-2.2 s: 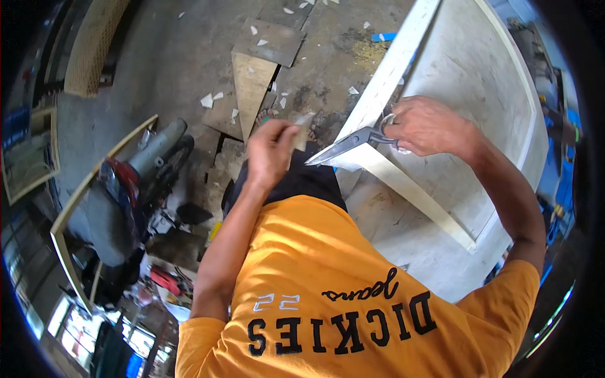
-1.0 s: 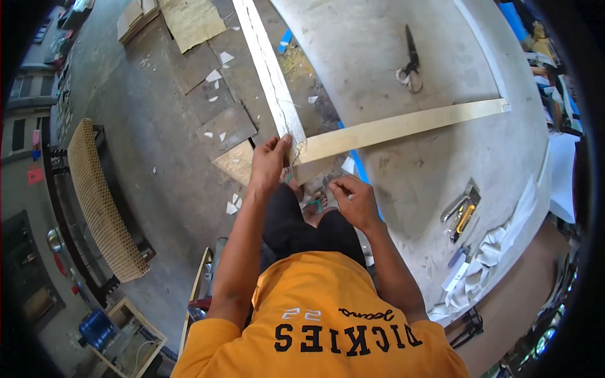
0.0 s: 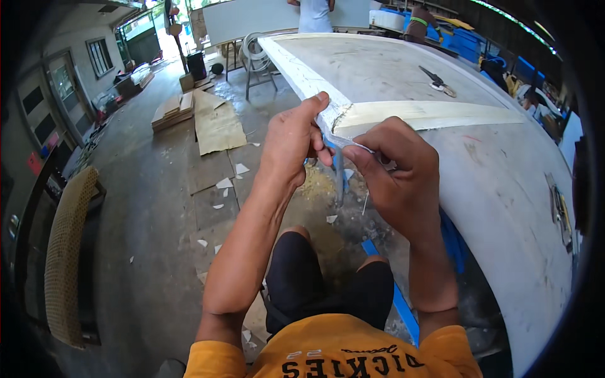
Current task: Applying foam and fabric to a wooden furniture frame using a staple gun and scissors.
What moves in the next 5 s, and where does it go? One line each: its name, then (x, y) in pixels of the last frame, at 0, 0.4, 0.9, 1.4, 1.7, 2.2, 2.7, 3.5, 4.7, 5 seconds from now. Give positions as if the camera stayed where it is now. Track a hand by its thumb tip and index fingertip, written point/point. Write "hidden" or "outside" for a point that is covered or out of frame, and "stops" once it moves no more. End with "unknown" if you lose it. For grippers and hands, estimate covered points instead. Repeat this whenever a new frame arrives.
chrome and yellow staple gun: (559, 210) (559, 210) (559, 210) (559, 210) (559, 210) (569, 224) (560, 168) (388, 169) stops
wooden frame partly wrapped in white fabric: (430, 113) (443, 111) (437, 112) (442, 113) (440, 113) (440, 121) (440, 114) (445, 117) stops
left hand: (318, 96)/(328, 126) (321, 92)/(331, 121) (313, 101)/(309, 119) (342, 136)/(344, 117) (337, 141)/(334, 119) (350, 130)/(346, 110) (353, 130)/(337, 111) (369, 127)/(361, 105) stops
right hand: (354, 158)/(359, 156) (367, 140)/(370, 142) (364, 137)/(380, 151) (372, 139)/(380, 141) (482, 284)/(491, 275) (551, 196)/(560, 211) (477, 247)/(501, 218) (413, 170)/(412, 162) stops

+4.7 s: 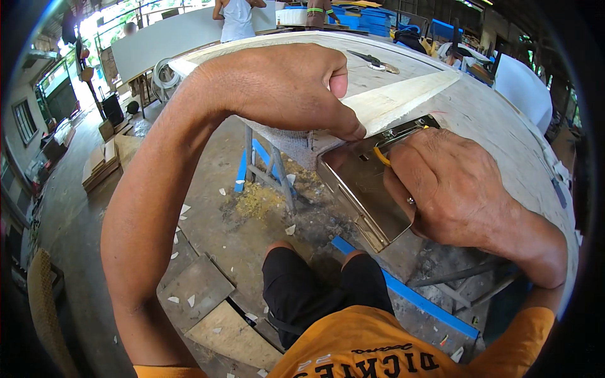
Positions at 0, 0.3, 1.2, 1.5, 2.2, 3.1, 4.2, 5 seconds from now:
chrome and yellow staple gun: (375, 181) (376, 182) (374, 178) (409, 165) (534, 171) stops
wooden frame partly wrapped in white fabric: (392, 100) (393, 99) (395, 99) (390, 99) (390, 95) (428, 84) (420, 82) (418, 83)
left hand: (336, 133)/(318, 103) (337, 132)/(320, 103) (340, 122)/(324, 101) (330, 101)/(318, 93) (316, 175)/(311, 153) (322, 176)/(315, 170) (323, 171)/(313, 160) (321, 175)/(310, 164)
right hand: (402, 170)/(401, 162) (404, 171)/(404, 162) (398, 163)/(404, 159) (439, 161)/(441, 146) (500, 215)/(511, 185) (345, 169)/(351, 150) (329, 153)/(322, 142) (329, 154)/(322, 144)

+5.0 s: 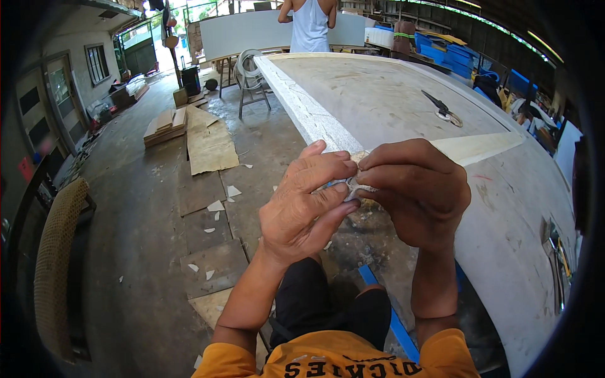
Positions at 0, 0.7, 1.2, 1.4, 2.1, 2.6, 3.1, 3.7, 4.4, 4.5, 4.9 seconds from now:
chrome and yellow staple gun: (557, 260) (557, 260) (557, 260) (557, 260) (557, 260) (553, 250) (546, 264) (458, 264) (384, 237) (386, 237) (380, 241)
wooden frame partly wrapped in white fabric: (458, 149) (457, 148) (461, 149) (459, 148) (443, 155) (478, 121) (483, 127) (472, 129) (464, 135) stops
left hand: (357, 207)/(347, 196) (350, 198)/(339, 201) (355, 190)/(345, 182) (349, 181)/(340, 177) (338, 190)/(322, 191) (322, 225)/(315, 219) (330, 221)/(326, 221) (338, 222)/(324, 213) (339, 227)/(327, 216) stops
right hand: (365, 193)/(359, 185) (360, 189)/(353, 174) (360, 182)/(356, 168) (386, 171)/(384, 158) (391, 179)/(397, 171) (545, 259)/(546, 249) (547, 284)/(546, 272) (467, 298)/(468, 306) (380, 264)/(408, 270) (381, 262)/(408, 269) (374, 265)/(401, 272)

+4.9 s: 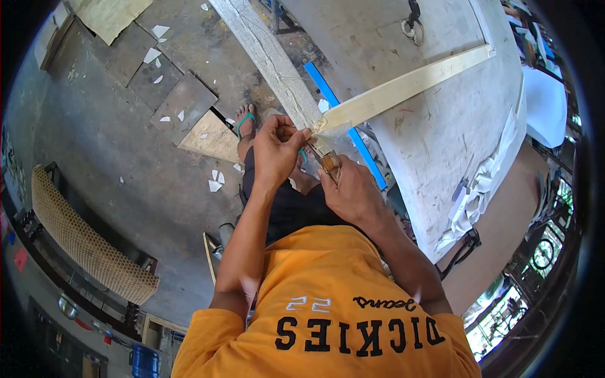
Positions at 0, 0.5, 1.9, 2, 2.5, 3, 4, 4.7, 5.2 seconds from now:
chrome and yellow staple gun: (326, 160) (360, 185) (376, 207) (377, 204) (377, 209) (372, 199) (352, 143) (381, 172) (366, 170)
wooden frame partly wrapped in white fabric: (406, 87) (414, 87) (420, 88) (415, 84) (419, 85) (419, 86) (420, 80) (427, 85) (411, 83)
left hand: (304, 135)/(296, 127) (296, 131)/(287, 121) (311, 131)/(312, 115) (320, 128)/(316, 121) (323, 130)/(319, 125) (328, 127)/(326, 119) (330, 117)/(330, 105) (308, 134)/(307, 109) (317, 137)/(270, 99)
right hand: (324, 175)/(335, 173) (358, 202)/(365, 195) (367, 217)/(370, 212) (367, 219)/(369, 212) (367, 219)/(369, 210) (363, 213)/(366, 205) (345, 159)/(353, 167) (367, 187)/(371, 188) (360, 184)/(367, 186)

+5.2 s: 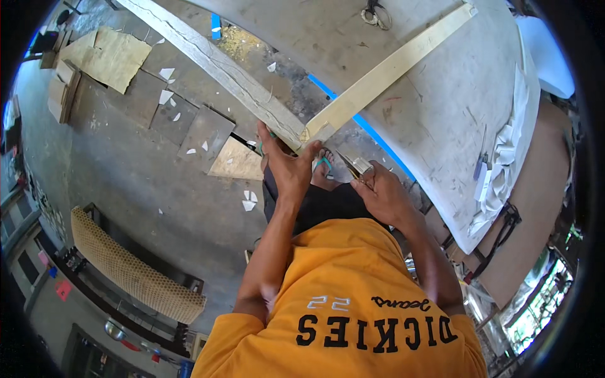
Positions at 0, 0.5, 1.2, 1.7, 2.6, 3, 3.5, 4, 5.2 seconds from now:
chrome and yellow staple gun: (357, 167) (337, 151) (346, 161) (330, 156) (355, 167) (457, 151) (483, 147) stops
wooden frame partly wrapped in white fabric: (389, 70) (391, 70) (393, 68) (388, 69) (393, 64) (415, 56) (459, 37) hidden (323, 18)
left hand: (314, 146)/(263, 121) (309, 142)/(264, 121) (305, 147)/(264, 120) (306, 153)/(272, 122) (290, 140)/(290, 126) (300, 138)/(300, 130) (177, 143)/(206, 126) unknown
right hand: (360, 182)/(368, 183) (345, 168)/(356, 165) (348, 178)/(356, 174) (337, 172)/(346, 168) (357, 186)/(366, 180) (444, 158)/(455, 152) (416, 43)/(423, 9) unknown

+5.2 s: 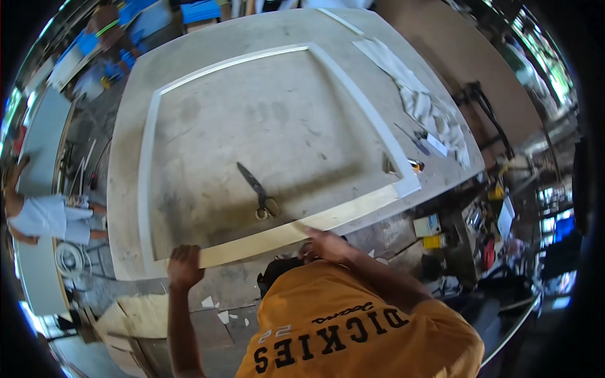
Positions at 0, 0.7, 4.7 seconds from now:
large metal scissors: (260, 193) (259, 187) (401, 142)
wooden frame partly wrapped in white fabric: (279, 235) (259, 255) (259, 255)
long white fabric piece: (416, 99) (416, 99) (398, 160)
left hand: (200, 263)/(198, 249) (268, 195)/(254, 194) (366, 203)/(364, 197)
right hand: (306, 227)/(295, 236) (302, 264)/(304, 270) unknown

